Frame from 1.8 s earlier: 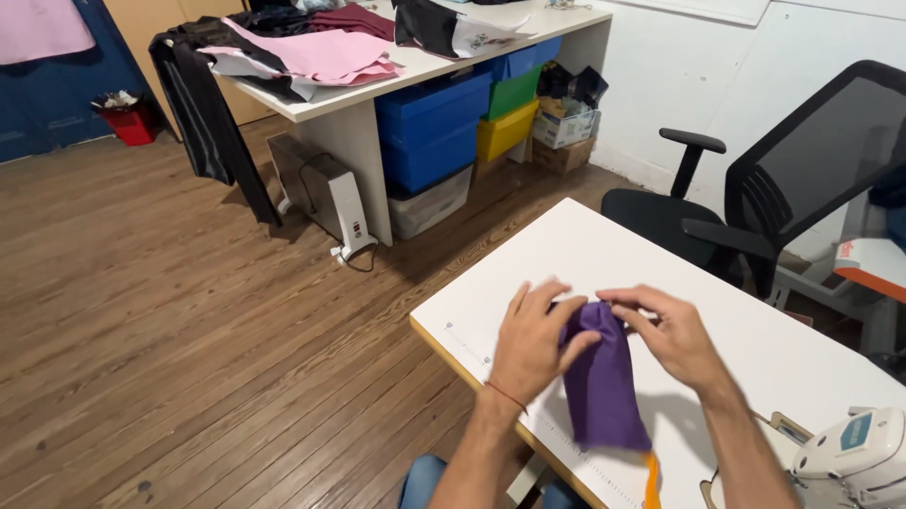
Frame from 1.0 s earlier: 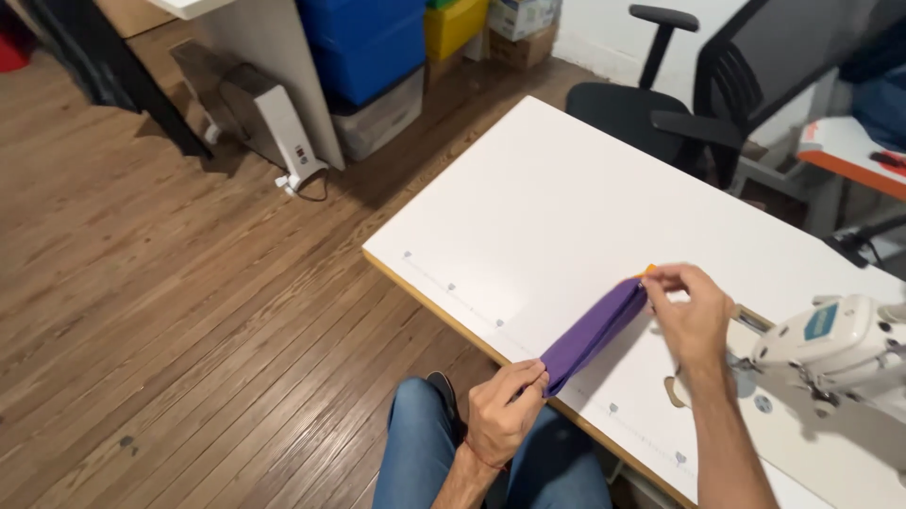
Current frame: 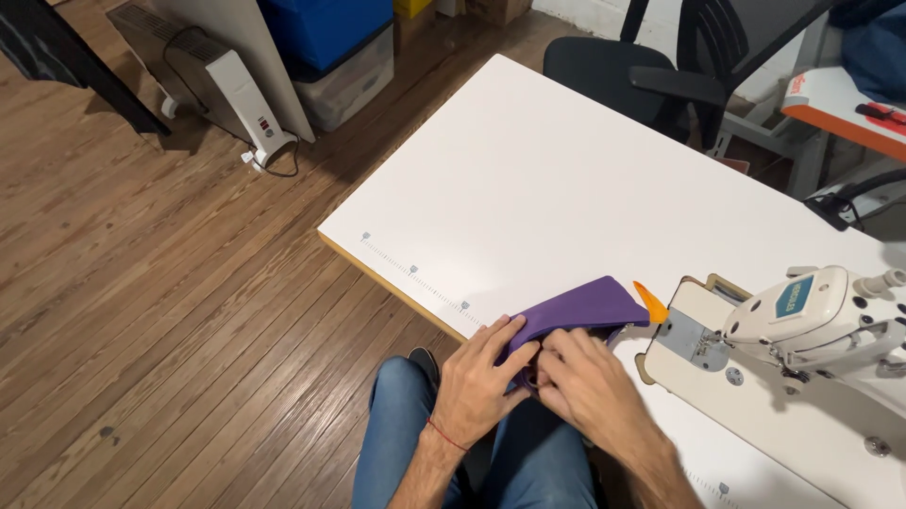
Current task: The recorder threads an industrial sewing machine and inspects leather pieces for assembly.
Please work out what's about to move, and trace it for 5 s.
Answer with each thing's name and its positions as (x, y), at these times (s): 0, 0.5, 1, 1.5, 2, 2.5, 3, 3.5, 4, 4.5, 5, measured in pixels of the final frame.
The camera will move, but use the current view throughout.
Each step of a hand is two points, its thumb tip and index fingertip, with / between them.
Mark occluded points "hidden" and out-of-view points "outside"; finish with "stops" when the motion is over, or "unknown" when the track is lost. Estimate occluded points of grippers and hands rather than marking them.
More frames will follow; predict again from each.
purple zip pouch with orange pull: (573, 314) (569, 315) (501, 270) (498, 266) (500, 265) (499, 264) (507, 267) (510, 255) (507, 287) (492, 271) (514, 264)
gold-handled scissors: hidden (722, 355) (629, 356) (568, 368) stops
tan curved flat piece: hidden (522, 338) (522, 338) (506, 315) (492, 294) (632, 322) (565, 319) (513, 287) (489, 323) (482, 304) (482, 304)
left hand: (528, 383)/(534, 340) (524, 354)/(516, 317) (474, 317)/(453, 288) (473, 331)/(463, 287) (472, 329)/(454, 279) (505, 329)/(496, 294) (476, 299)/(477, 267) (460, 286)/(475, 267) (454, 365)/(458, 306) (421, 361)/(315, 296) (491, 338)/(511, 237)
right hand: (544, 385)/(546, 367) (742, 357)/(752, 368) (602, 406)/(619, 400) (520, 340)/(503, 319) (511, 298)/(508, 290) (665, 321)/(655, 310) (574, 329)/(578, 312) (484, 326)/(483, 317) (498, 334)/(508, 304) (489, 330)/(502, 316) (524, 350)/(537, 336)

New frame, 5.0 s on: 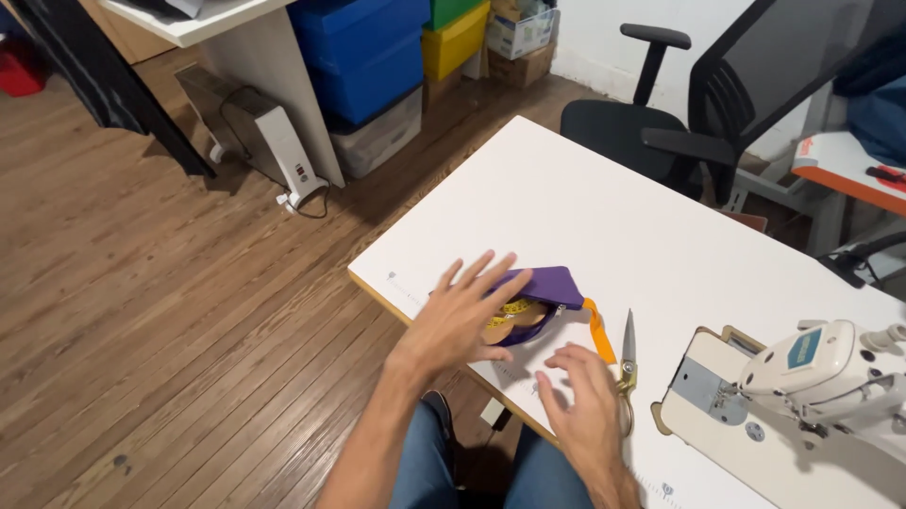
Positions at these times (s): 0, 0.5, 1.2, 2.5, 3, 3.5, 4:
purple zip pouch with orange pull: (531, 297) (530, 296) (546, 293) outside outside hidden hidden
left hand: (511, 364)/(529, 269) (513, 331)/(519, 275) (498, 325)/(503, 290) outside unknown
right hand: (542, 378)/(554, 364) (522, 359)/(531, 327) (541, 335)/(527, 320) (313, 469)/(283, 447) outside outside outside

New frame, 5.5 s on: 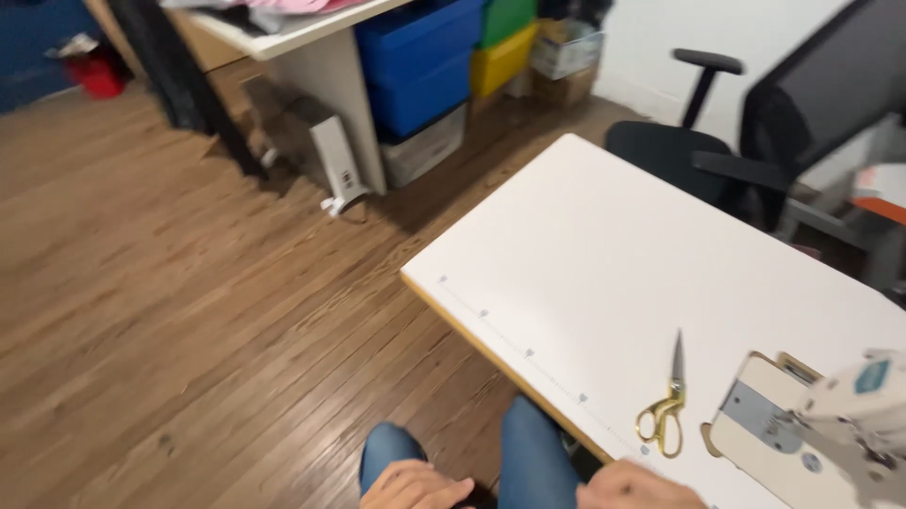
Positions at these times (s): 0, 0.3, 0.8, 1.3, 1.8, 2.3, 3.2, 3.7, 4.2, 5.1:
gold-handled scissors: (672, 396) (672, 396) (655, 385) (622, 344) (604, 302) stops
black power cord with plug: hidden hidden hidden hidden hidden hidden hidden hidden (862, 280) outside
left hand: (476, 496)/(465, 477) outside/(504, 491) outside/(542, 492) (668, 428)/(659, 379) (770, 434)/(766, 416) (768, 418)/(749, 402) (792, 295)/(780, 289) (887, 264)/(865, 262) (839, 283)/(801, 279) (769, 337)/(753, 358)
right hand: (609, 508)/(602, 485) (647, 467)/(661, 421) (643, 440)/(654, 410) outside/(732, 502) outside outside outside unknown

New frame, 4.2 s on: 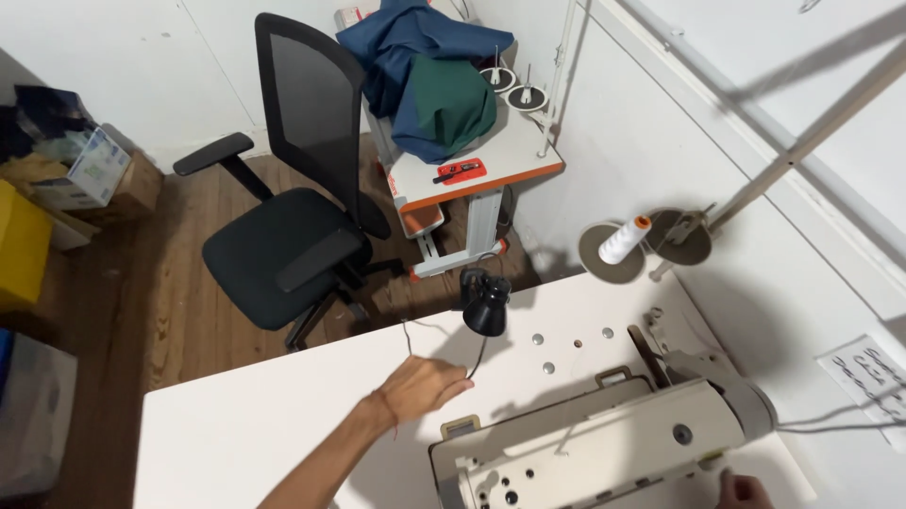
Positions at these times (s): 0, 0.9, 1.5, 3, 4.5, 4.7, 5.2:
black power cord with plug: (478, 361) (537, 504) (632, 469) (770, 262) (748, 352) (739, 351) (733, 370)
left hand: (469, 386)/(450, 391) outside (642, 460)/(661, 473) (515, 331)/(548, 347) outside outside outside
right hand: (725, 465)/(728, 483) (590, 424)/(544, 398) outside (851, 279)/(835, 273) (896, 361)/(850, 373) (897, 358)/(858, 373) (694, 353)/(690, 345)

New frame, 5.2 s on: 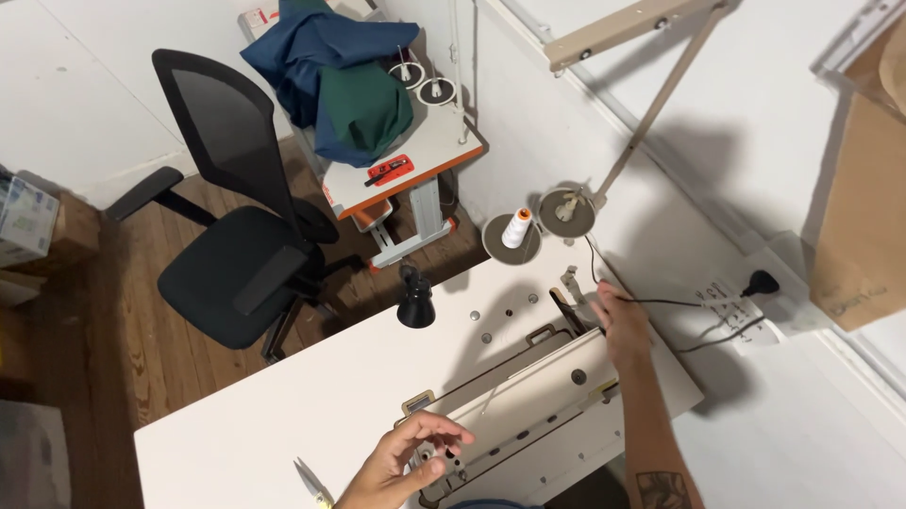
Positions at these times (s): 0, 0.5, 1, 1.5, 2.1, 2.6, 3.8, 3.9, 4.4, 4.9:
gold-handled scissors: (317, 489) (317, 489) (317, 489) (317, 489) (317, 489) (317, 489) (317, 489) (317, 489) (303, 492) outside
small black work lamp: (415, 300) (415, 300) (415, 300) (415, 300) (415, 300) (415, 300) (395, 303) (387, 309) (402, 309) (411, 312)
black power cord with plug: (644, 300) (665, 333) (678, 344) (627, 323) (618, 311) (614, 298) (552, 352) stops
left hand: (443, 450)/(457, 436) (486, 440)/(496, 421) (438, 282)/(452, 284) (494, 282)/(484, 264) (496, 278)/(491, 273) (492, 267)/(479, 251) outside outside outside/(319, 508) outside
right hand: (609, 291)/(607, 285) (642, 320)/(633, 312) (665, 334)/(656, 324) (652, 339)/(643, 340) (652, 345)/(643, 340) (645, 328)/(641, 322) (384, 315)/(404, 283) (376, 311)/(389, 288) (387, 301)/(411, 280) (420, 304)/(455, 269)

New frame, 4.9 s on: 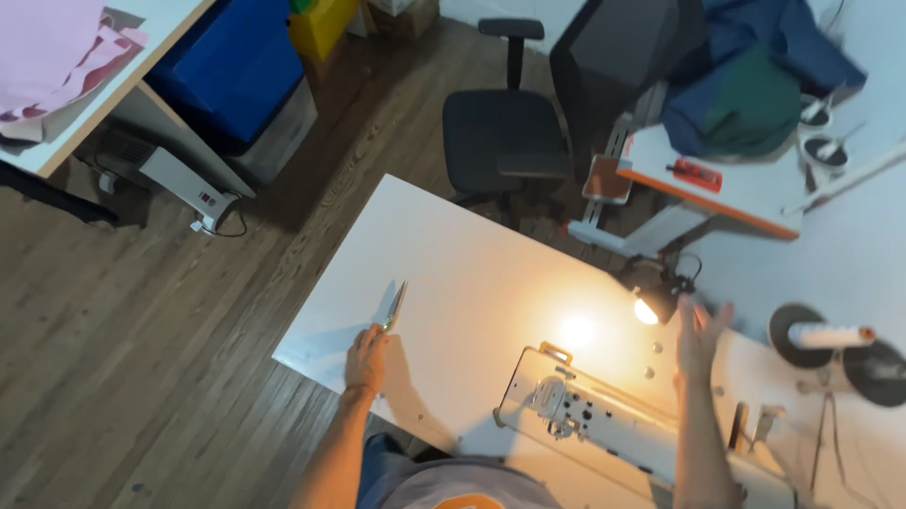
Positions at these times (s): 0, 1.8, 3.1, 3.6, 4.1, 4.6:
stack of pink, blue and black leather pieces: (50, 54) (50, 54) (50, 54) (20, 49) (36, 9) (92, 101)
left hand: (383, 348)/(387, 338) (75, 293)/(79, 281) outside outside outside outside
right hand: (686, 302)/(729, 304) (59, 236)/(47, 217) outside (11, 30)/(27, 30) outside (2, 60)/(22, 66)

